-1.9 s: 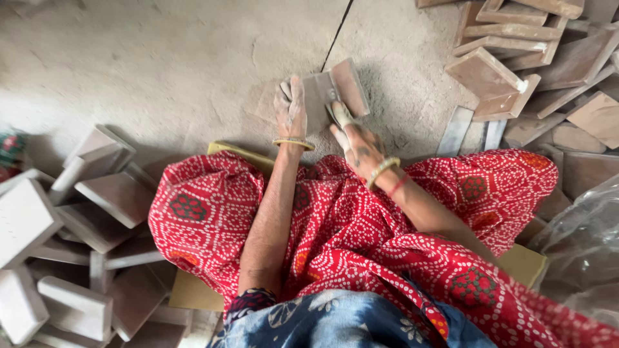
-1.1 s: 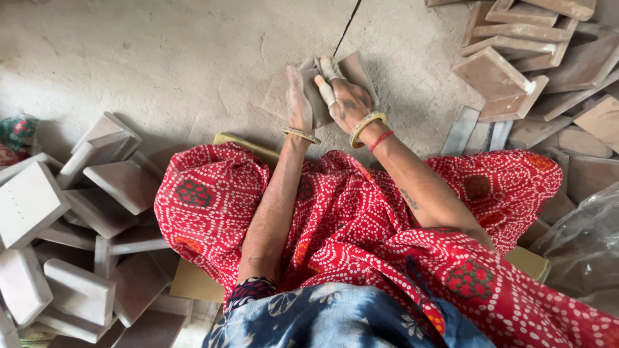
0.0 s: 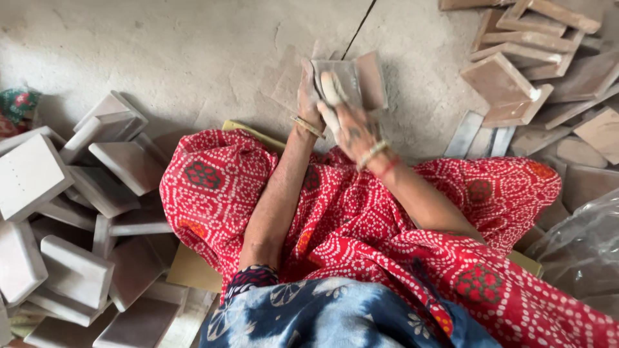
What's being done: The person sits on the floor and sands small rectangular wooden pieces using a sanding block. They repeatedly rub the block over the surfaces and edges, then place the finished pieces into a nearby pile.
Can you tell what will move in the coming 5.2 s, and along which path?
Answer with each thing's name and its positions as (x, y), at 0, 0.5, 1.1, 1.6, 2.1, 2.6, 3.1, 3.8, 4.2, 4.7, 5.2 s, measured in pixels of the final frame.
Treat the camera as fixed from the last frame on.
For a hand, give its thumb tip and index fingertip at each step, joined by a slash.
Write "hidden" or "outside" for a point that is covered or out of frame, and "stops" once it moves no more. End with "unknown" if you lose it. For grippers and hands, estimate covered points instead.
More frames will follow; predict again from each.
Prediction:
T-shaped wooden piece: (348, 85) (355, 86) (354, 86) (350, 84) (356, 86) (361, 84) (361, 88) (371, 96) (377, 101) (380, 108) (377, 107)
grey-blue sanding block: (327, 85) (355, 104) (357, 103) (337, 112) (334, 98) (328, 70) (358, 66) (378, 72) (379, 82) (371, 93) (366, 90)
left hand: (301, 60)/(332, 48) (320, 65)/(335, 63) (324, 63)/(328, 60) (303, 65)/(328, 63) (313, 66)/(343, 64) (314, 64)/(339, 58) (359, 70)/(356, 64) (369, 121)/(374, 87) (357, 132)/(367, 97) (362, 135)/(370, 110) (353, 134)/(368, 107)
right hand: (326, 117)/(327, 103) (355, 125)/(353, 118) (347, 122)/(348, 120) (347, 126)/(344, 113) (336, 122)/(341, 100) (335, 106)/(333, 83) (356, 75)/(354, 68) (378, 99)/(372, 91) (372, 109)/(366, 105) (376, 123)/(370, 101) (370, 114)/(377, 85)

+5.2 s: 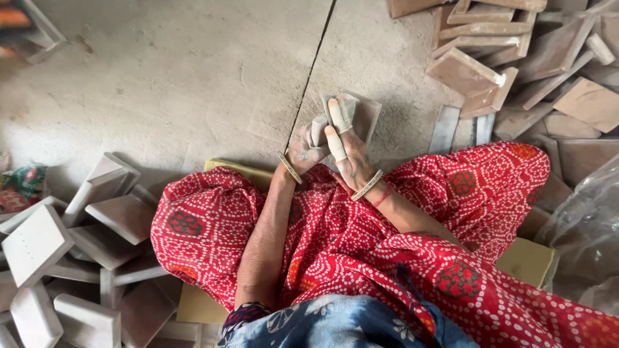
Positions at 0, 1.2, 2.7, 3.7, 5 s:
T-shaped wooden piece: (348, 121) (343, 117) (315, 110) (312, 108) (318, 108)
grey-blue sanding block: (331, 108) (325, 105) (350, 95) (323, 89) (342, 86)
left hand: (331, 150)/(340, 122) (327, 143)/(329, 109) (318, 107)/(306, 90) (319, 108)/(302, 78) (321, 118)/(304, 85)
right hand: (339, 130)/(341, 101) (324, 130)/(335, 89) (352, 117)/(349, 102) (338, 109)/(326, 92) (354, 112)/(349, 101)

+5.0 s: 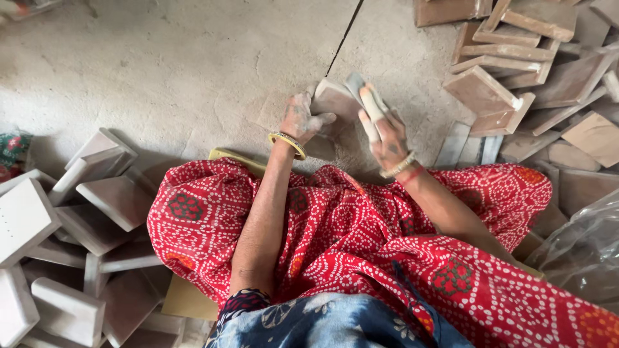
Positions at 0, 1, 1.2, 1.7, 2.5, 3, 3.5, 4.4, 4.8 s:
T-shaped wooden piece: (332, 108) (332, 109) (324, 104) (332, 119) (329, 110) (328, 108) (327, 102) (328, 111) (345, 125)
grey-blue sanding block: (358, 89) (386, 109) (400, 107) (367, 79) (322, 94) (316, 94) (318, 92) (346, 75) (340, 104)
left hand: (334, 118)/(320, 82) (332, 114)/(315, 77) (319, 114)/(315, 79) (343, 167)/(304, 98) (333, 146)/(303, 109) (334, 140)/(299, 104) (329, 134)/(314, 130) (338, 145)/(307, 106) (341, 139)/(318, 114)
right hand: (367, 117)/(363, 105) (398, 128)/(393, 114) (404, 130)/(406, 112) (369, 117)/(369, 98) (346, 116)/(330, 103) (336, 124)/(320, 106) (332, 126)/(315, 105) (362, 114)/(349, 98) (373, 131)/(356, 112)

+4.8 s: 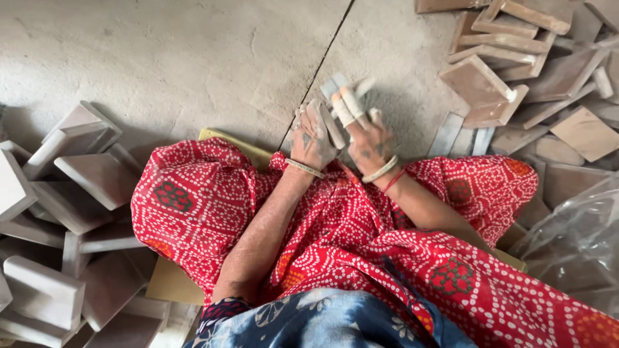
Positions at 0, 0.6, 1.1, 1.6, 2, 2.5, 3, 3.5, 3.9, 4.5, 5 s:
T-shaped wooden piece: (340, 111) (342, 109) (334, 108) (328, 106) (343, 119) (338, 117) (332, 114) (330, 111) (331, 112) (332, 104) (329, 104)
grey-blue sanding block: (336, 89) (370, 66) (336, 92) (354, 77) (342, 94) (356, 79) (333, 94) (333, 87) (332, 86) (350, 55) (355, 43)
left hand: (335, 125)/(313, 98) (328, 136)/(308, 99) (334, 131)/(316, 106) (329, 136)/(308, 97) (341, 132)/(318, 107) (331, 133)/(315, 109) (334, 135)/(319, 107) (335, 138)/(305, 101) (334, 139)/(311, 111) (336, 134)/(310, 99) (345, 137)/(304, 94)
right hand: (368, 118)/(352, 97) (371, 115)/(363, 93) (363, 126)/(354, 105) (365, 112)/(360, 96) (364, 119)/(352, 103) (363, 125)/(355, 109) (361, 122)/(348, 100) (360, 112)/(347, 96) (359, 118)/(344, 98) (373, 93)/(363, 69) (374, 100)/(363, 79)

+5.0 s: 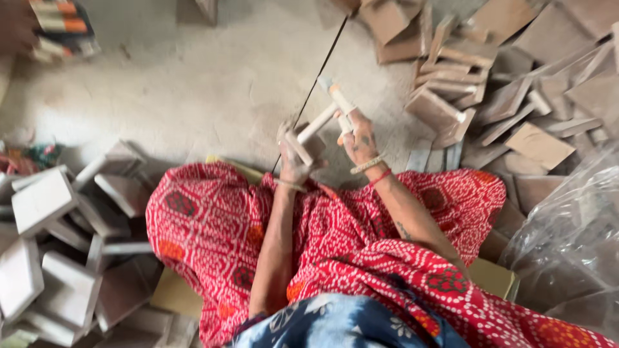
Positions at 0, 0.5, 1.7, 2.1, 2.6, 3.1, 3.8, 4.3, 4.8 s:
T-shaped wooden piece: (311, 133) (299, 143) (289, 129) (294, 128) (298, 126) stops
grey-blue sanding block: (328, 87) (308, 108) (324, 150) (326, 148) (312, 128) (309, 117) (313, 132) (310, 111) (312, 129)
left hand: (328, 161)/(290, 126) (294, 152)/(287, 138) (303, 148)/(277, 124) (295, 116)/(288, 114) (307, 113)/(291, 105) (307, 112)/(294, 102) (304, 113)/(288, 100) (314, 107)/(290, 94) (308, 111)/(291, 99)
right hand: (349, 129)/(338, 113) (332, 140)/(324, 126) (328, 157)/(327, 149) (330, 162)/(331, 153) (324, 152)/(305, 127) (317, 146)/(301, 134) (321, 159)/(301, 132) (315, 146)/(306, 131) (318, 160)/(311, 138)

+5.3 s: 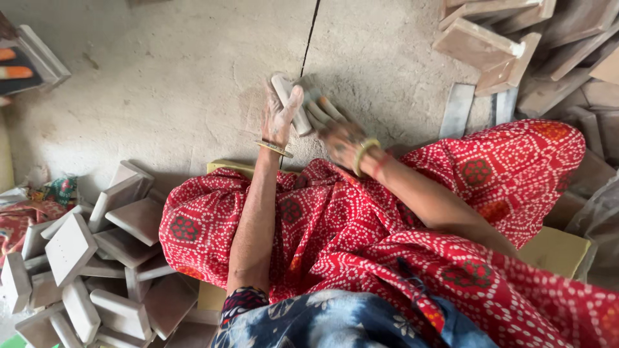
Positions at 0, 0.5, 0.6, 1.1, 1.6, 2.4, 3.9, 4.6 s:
grey-blue sanding block: (315, 102) (315, 102) (316, 103) (319, 104) (319, 100) (321, 110) (317, 75) (330, 108)
left hand: (298, 91)/(283, 75) (297, 91)/(285, 76) (299, 89)/(286, 76) (303, 88)/(283, 71) (306, 87)/(289, 75) stops
right hand: (329, 129)/(304, 107) (326, 135)/(303, 115) (324, 134)/(304, 109) (325, 134)/(311, 113) (325, 128)/(309, 113) (325, 132)/(305, 114) (316, 116)/(312, 93) (328, 141)/(325, 113)

